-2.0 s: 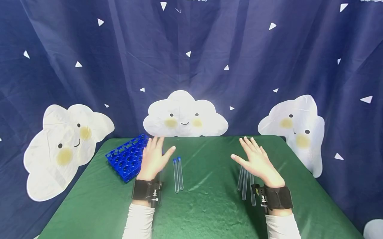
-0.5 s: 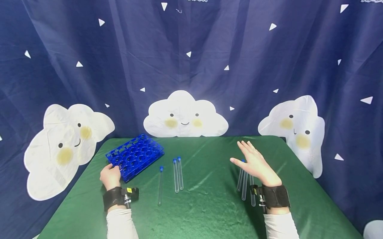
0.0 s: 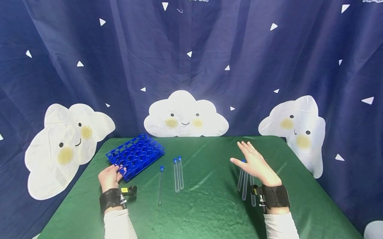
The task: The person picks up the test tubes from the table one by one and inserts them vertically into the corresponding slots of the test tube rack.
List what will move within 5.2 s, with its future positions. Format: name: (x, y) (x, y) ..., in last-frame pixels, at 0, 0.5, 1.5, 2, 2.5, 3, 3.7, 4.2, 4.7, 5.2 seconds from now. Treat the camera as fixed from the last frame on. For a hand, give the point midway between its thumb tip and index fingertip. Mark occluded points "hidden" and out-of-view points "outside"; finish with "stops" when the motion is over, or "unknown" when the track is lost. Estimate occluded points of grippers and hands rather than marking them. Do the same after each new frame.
blue test tube rack: (136, 157) (136, 156) (164, 148) (189, 150) (203, 155) (209, 164) (209, 169) stops
left hand: (115, 167) (115, 164) (142, 151) (165, 150) (179, 154) (185, 163) (185, 169) (174, 162) (156, 171) (162, 176)

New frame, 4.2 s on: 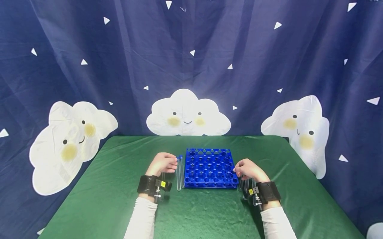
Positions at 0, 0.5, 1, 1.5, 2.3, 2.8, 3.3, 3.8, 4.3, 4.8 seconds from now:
clear test tube with blue cap: (163, 184) (163, 184) (163, 184) (164, 177) (170, 148) (182, 150) (186, 152) stops
left hand: (176, 161) (158, 170) (164, 174) (162, 169) (171, 145) (182, 144) (185, 147) (187, 149) (185, 149) (176, 157)

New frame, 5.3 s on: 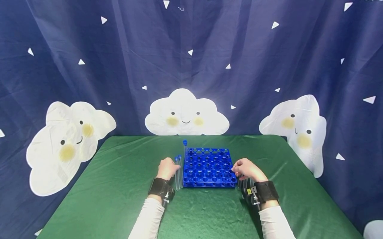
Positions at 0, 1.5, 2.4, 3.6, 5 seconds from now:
clear test tube with blue cap: (177, 175) (177, 150) (194, 151) (195, 154) (195, 151)
left hand: (178, 170) (176, 145) (194, 148) (194, 150) (179, 163)

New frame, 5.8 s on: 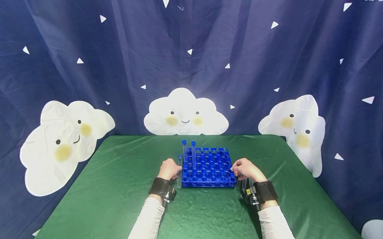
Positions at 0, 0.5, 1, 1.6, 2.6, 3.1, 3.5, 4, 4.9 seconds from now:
clear test tube with blue cap: (180, 171) (177, 163) (174, 150) (187, 148) (204, 152) (204, 154) stops
left hand: (179, 171) (177, 162) (173, 149) (187, 148) (204, 152) (204, 155) (204, 154) (202, 154) (183, 172)

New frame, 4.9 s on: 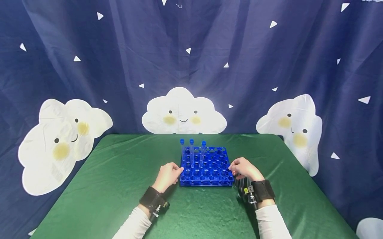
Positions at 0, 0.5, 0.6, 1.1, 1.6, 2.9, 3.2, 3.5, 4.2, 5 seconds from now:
clear test tube with blue cap: hidden hidden hidden (249, 185) (249, 185) (251, 167) (250, 158) (244, 151) (218, 150) (211, 155)
right hand: (230, 170) (230, 170) (230, 170) (240, 165) (251, 171) (254, 155) (255, 146) (250, 142) (223, 144) (214, 148)

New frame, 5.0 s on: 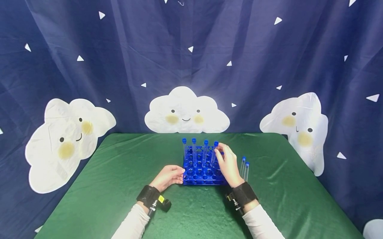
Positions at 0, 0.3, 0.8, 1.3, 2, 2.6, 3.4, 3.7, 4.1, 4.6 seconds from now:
clear test tube with blue cap: (247, 174) (247, 174) (247, 174) (247, 174) (247, 174) (246, 180) (246, 179) (247, 174) (248, 165) (242, 154)
right hand: (217, 148) (216, 147) (216, 146) (217, 145) (247, 151) (246, 170) (245, 169) (246, 165) (247, 153) (243, 143)

